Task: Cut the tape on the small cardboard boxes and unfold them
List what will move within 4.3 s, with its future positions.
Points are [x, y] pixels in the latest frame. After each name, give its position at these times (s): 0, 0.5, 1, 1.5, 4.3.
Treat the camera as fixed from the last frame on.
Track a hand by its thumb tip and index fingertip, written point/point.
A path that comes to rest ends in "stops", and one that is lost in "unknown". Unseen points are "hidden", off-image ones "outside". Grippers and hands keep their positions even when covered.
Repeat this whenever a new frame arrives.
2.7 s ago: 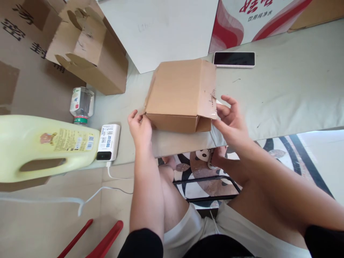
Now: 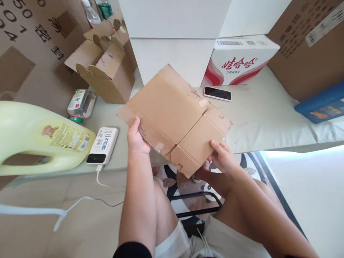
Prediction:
small brown cardboard box: [175, 118] [273, 119] [336, 34] hidden hidden
small brown cardboard box with torn seam: [110, 59] [110, 59] [110, 59] [110, 59] [177, 138]
left hand: [140, 116]/[143, 113] [157, 114]/[171, 115] [168, 109]/[178, 113] [163, 108]/[173, 112] [131, 126]/[138, 117]
right hand: [209, 141]/[209, 145] [281, 147]/[287, 147] [339, 77]/outside [269, 108]/[274, 106] unknown

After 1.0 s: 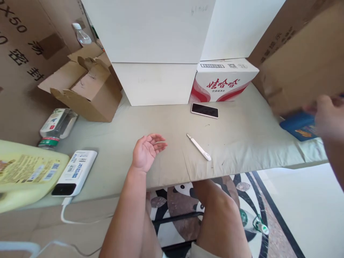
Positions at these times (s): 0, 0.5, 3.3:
small brown cardboard box with torn seam: [92, 81] [92, 81] [163, 160]
left hand: [147, 135]/[159, 137] [141, 136]/[154, 138] [105, 156]/[113, 146]
right hand: [316, 104]/[331, 102] [254, 129]/[259, 126] unknown

